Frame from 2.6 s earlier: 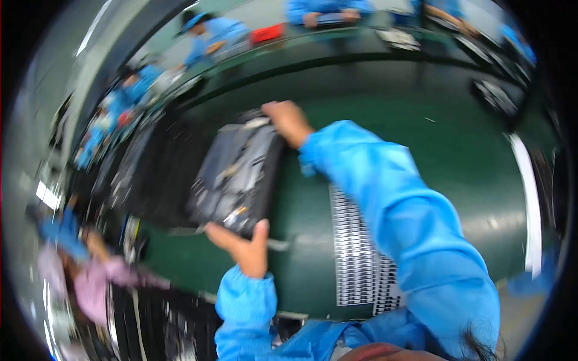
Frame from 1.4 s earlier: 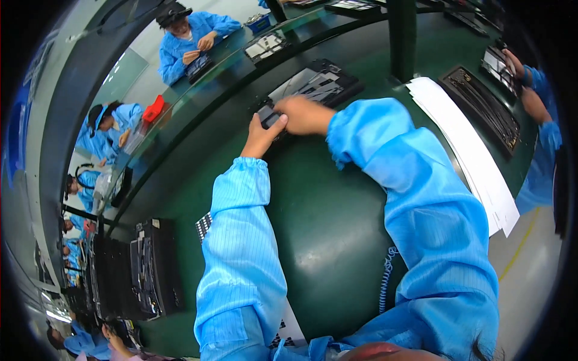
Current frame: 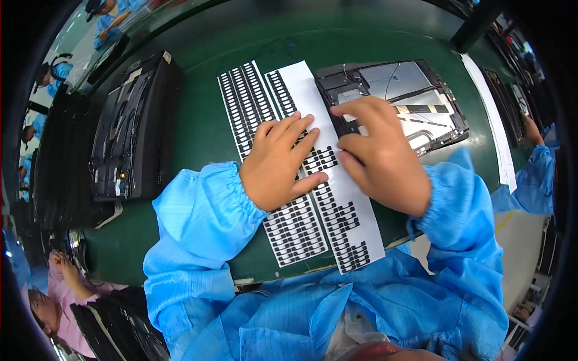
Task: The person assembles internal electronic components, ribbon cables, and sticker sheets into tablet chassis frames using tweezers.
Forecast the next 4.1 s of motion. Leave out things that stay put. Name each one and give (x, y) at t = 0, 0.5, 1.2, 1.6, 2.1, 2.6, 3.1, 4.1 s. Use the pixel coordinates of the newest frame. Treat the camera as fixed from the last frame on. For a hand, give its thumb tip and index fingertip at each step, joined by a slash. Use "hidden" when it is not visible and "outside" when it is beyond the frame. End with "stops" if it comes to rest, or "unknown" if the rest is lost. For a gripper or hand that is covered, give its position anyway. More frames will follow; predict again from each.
black tablet chassis: (393, 108) (393, 108) (406, 108) (398, 103) (397, 105) (395, 103) (394, 109) (404, 108)
partly used sheet of black stickers: (323, 164) (324, 164) (298, 148) (298, 148) (298, 148) (298, 148) (298, 148) (325, 166)
left hand: (318, 176)/(316, 130) (318, 171)/(313, 123) (359, 139)/(377, 100) (360, 182)/(389, 163) (367, 183)/(394, 166) (371, 187)/(396, 169) (374, 192)/(402, 166) (319, 207)/(343, 173)
right hand: (354, 148)/(354, 141) (368, 172)/(373, 171) (437, 166)/(439, 167) (423, 153)/(425, 153) (421, 153)/(424, 151) (421, 155)/(423, 150) (420, 156)/(421, 146) (444, 172)/(446, 169)

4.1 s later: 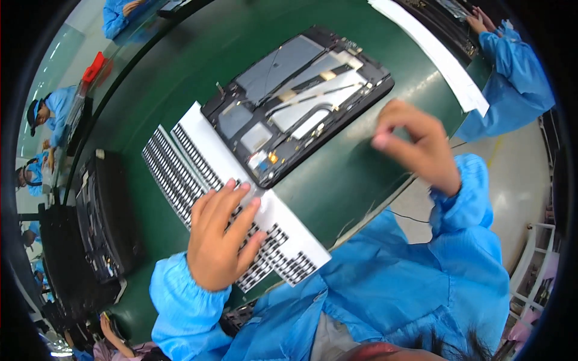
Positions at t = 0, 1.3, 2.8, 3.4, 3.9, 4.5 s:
black tablet chassis: (298, 101) (305, 83) (286, 100) (108, 167) (104, 219) (98, 216)
left hand: (256, 235)/(259, 199) (330, 150)/(356, 127) (264, 183)/(211, 150) (158, 253)/(107, 254) (131, 261)/(115, 279) (101, 275)/(103, 259)
right hand: (377, 147)/(379, 141) (378, 105)/(379, 98) (351, 78)/(358, 63) (106, 56)/(124, 54) (86, 137)/(98, 141) (105, 224)/(94, 193)

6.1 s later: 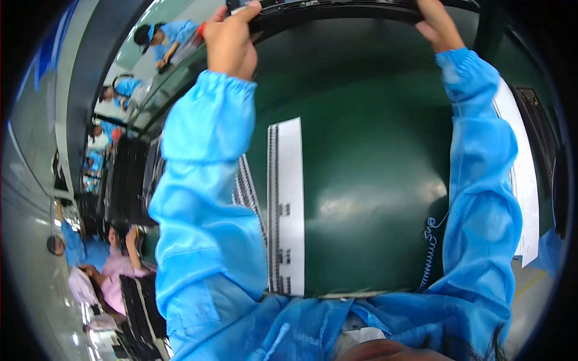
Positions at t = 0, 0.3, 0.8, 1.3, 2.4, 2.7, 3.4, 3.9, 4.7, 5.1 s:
black tablet chassis: (330, 7) (352, 82) (358, 177) (358, 177) (361, 179) (362, 180) (360, 180) (346, 188) (370, 178) (373, 171)
full sheet of black stickers: (248, 199) (248, 199) (248, 199) (257, 229) (244, 207) stops
partly used sheet of black stickers: (286, 206) (286, 206) (301, 227) (296, 230) (283, 210) (283, 210) (283, 210) (283, 210) (291, 221) (278, 175)
left hand: (264, 3)/outside (264, 209)/(235, 155) (286, 237)/(288, 212) (286, 240)/(287, 215) (328, 243)/(348, 237) (337, 242)/(360, 232) (335, 242)/(363, 232) (290, 248)/(309, 232) (291, 261)/(312, 251) (371, 243)/(397, 231)
right hand: outside (446, 70)/(430, 64) (325, 219)/(324, 216) (307, 237)/(309, 236) (385, 232)/(389, 231) (386, 230)/(389, 229) (388, 236)/(386, 228) (355, 260)/(348, 252) (441, 229)/(441, 226) (440, 209)/(440, 207)

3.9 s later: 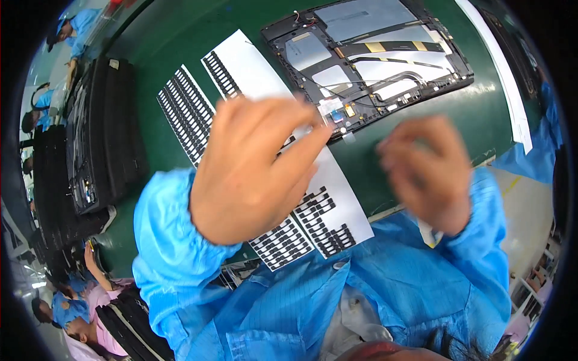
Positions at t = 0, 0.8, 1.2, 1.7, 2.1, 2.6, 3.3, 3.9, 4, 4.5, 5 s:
black tablet chassis: (368, 61) (384, 60) (385, 53) (392, 49) (393, 49) (392, 48) (394, 43) (377, 56) (378, 50) (75, 108) (93, 142)
partly used sheet of black stickers: (289, 144) (288, 130) (255, 70) stops
left hand: (300, 169)/(337, 125) (305, 190)/(341, 161) (402, 138)/(430, 117) (400, 138)/(429, 117) (406, 143)/(436, 116) (409, 137)/(433, 122) (391, 120)/(425, 99) (334, 116)/(287, 70) (344, 112)/(294, 65) (103, 195)/(78, 204) (91, 211)/(94, 207)
right hand: (399, 160)/(394, 147) (482, 104)/(479, 103) (461, 93)/(460, 91) (462, 95)/(464, 95) (465, 100)/(466, 93) (460, 100)/(464, 96) (449, 88)/(450, 82) (447, 56)/(446, 45) (456, 49)/(447, 40) unknown

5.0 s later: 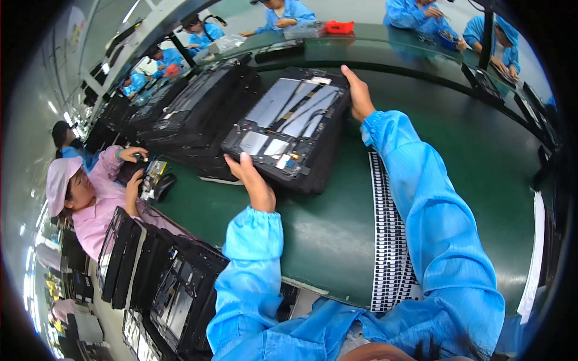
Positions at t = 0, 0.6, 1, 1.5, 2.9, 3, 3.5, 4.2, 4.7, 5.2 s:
black tablet chassis: (289, 122) (289, 110) (293, 112) (295, 106) stops
black tablet chassis: hidden (555, 172) (555, 172) (550, 161) (496, 137) (496, 137) (494, 133) (477, 157) (484, 214) (468, 218)
black foam pad: hidden hidden hidden hidden (506, 123) (509, 128) (499, 112) (489, 225) (486, 254) hidden
full sheet of black stickers: (387, 235) (387, 235) (387, 235) (380, 216) (404, 228) stops
partly used sheet of black stickers: (411, 284) (411, 284) (411, 284) (410, 238) (441, 257) stops
left hand: (241, 157)/(230, 154) (228, 141)/(238, 133) (226, 145)/(214, 144) (404, 272)/(410, 235) (457, 137)/(445, 115) (463, 131)/(443, 109) (477, 121)/(473, 121) (419, 136)/(422, 135) (458, 201)/(458, 204) (449, 246)/(434, 192)
right hand: (345, 64)/(339, 69) (320, 91)/(344, 87) (328, 93)/(344, 95) (524, 150)/(530, 149) (514, 140)/(519, 148) (516, 141)/(518, 149) (507, 126)/(507, 128) (501, 253)/(496, 249) (531, 219)/(526, 215) (507, 228)/(511, 221)

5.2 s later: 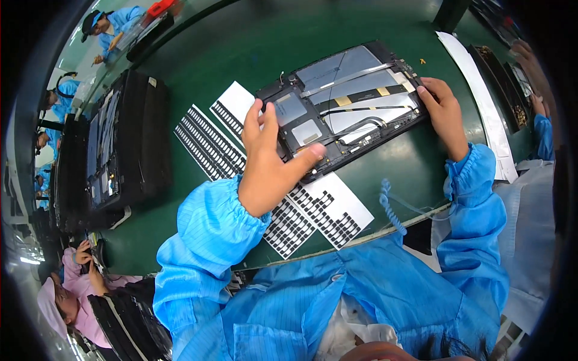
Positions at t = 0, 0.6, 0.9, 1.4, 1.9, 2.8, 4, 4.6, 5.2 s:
partly used sheet of black stickers: (294, 176) (282, 163) (283, 164) (283, 161) (274, 151) (274, 151) (274, 151) (274, 151) (280, 163)
left hand: (322, 156)/(270, 108) (309, 223)/(318, 204) (311, 224)/(319, 206) (310, 221)/(320, 194) (331, 213)/(357, 185) (332, 179)/(346, 157) (337, 180)/(349, 165) (330, 177)/(351, 158) (317, 221)/(331, 204)
right hand: (417, 89)/(421, 78) (346, 201)/(345, 193) (336, 206)/(339, 203) (339, 204)/(341, 196) (396, 149)/(398, 146) (380, 147)/(385, 144) (381, 152)/(378, 144) (381, 165)/(376, 150) (346, 213)/(347, 211)

